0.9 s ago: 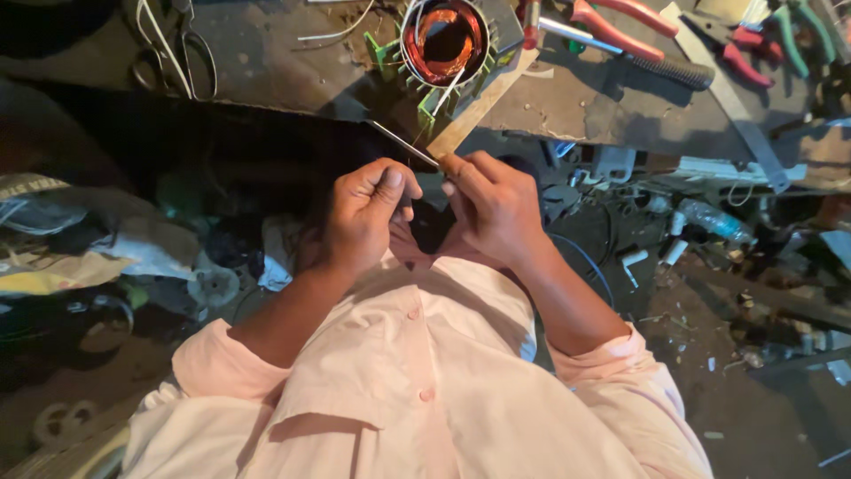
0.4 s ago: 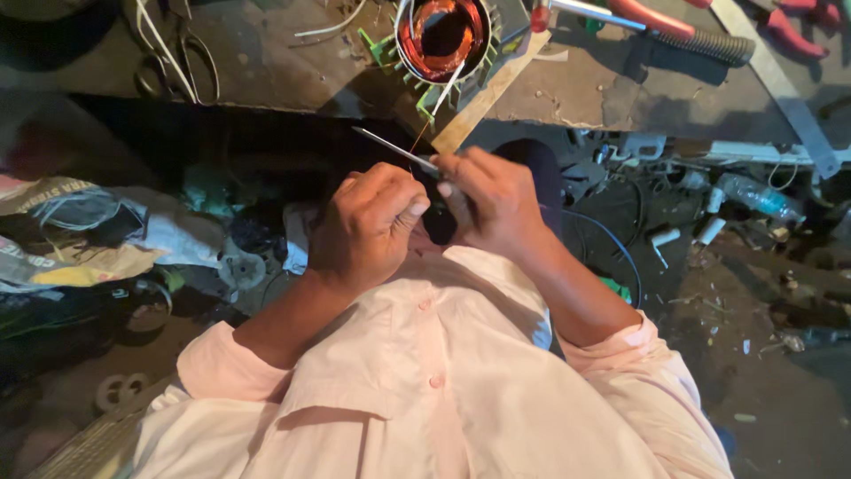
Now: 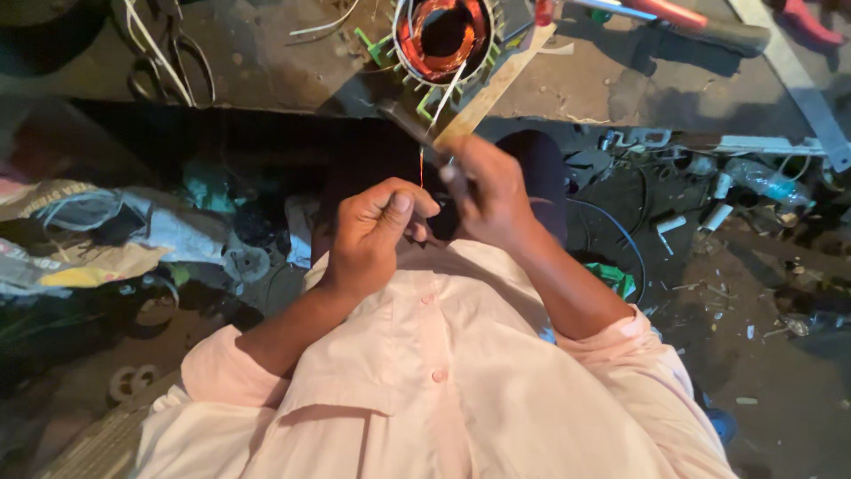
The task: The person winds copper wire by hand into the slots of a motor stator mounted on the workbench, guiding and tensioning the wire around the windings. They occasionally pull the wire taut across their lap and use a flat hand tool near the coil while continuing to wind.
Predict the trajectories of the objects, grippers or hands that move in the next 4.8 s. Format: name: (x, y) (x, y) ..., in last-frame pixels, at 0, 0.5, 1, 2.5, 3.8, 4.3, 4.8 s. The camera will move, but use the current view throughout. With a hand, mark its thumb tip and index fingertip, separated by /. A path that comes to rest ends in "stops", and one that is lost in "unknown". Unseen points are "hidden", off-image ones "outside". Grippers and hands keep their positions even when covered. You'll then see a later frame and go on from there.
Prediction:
flat metal scraping knife: (424, 140) (415, 141) (404, 137) (458, 109) (405, 175) (414, 159) (415, 163)
thin copper lead wire: (422, 157) (413, 142) (403, 142) (413, 154) stops
left hand: (407, 192)/(429, 210) (404, 182)/(411, 200) (422, 205)/(406, 201) (397, 210)/(415, 217) (368, 190)/(389, 183) (407, 203)/(397, 189) (398, 210)/(400, 192)
right hand: (450, 172)/(443, 148) (453, 168)/(445, 144) (442, 169)/(436, 146) (467, 132)/(446, 108) (440, 193)/(435, 172) (454, 183)/(444, 158) (441, 190)/(440, 166)

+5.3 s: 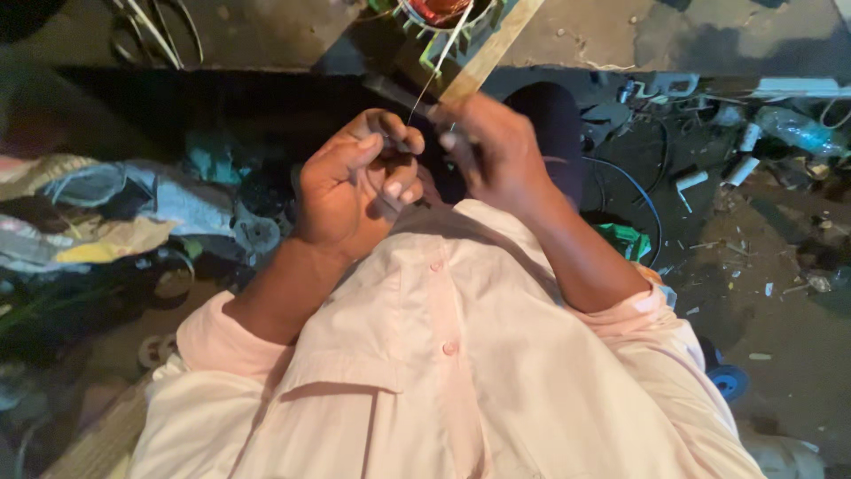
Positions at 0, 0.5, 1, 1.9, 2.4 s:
flat metal scraping knife: (423, 109) (435, 86) (451, 58) (436, 110) (424, 113)
left hand: (367, 143)/(393, 135) (377, 152)/(403, 130) (391, 168)/(396, 77) (420, 152)/(414, 124) (378, 142)/(399, 138)
right hand: (449, 138)/(443, 112) (456, 132)/(451, 111) (466, 88)/(446, 69) (461, 141)/(461, 111) (453, 142)/(451, 114)

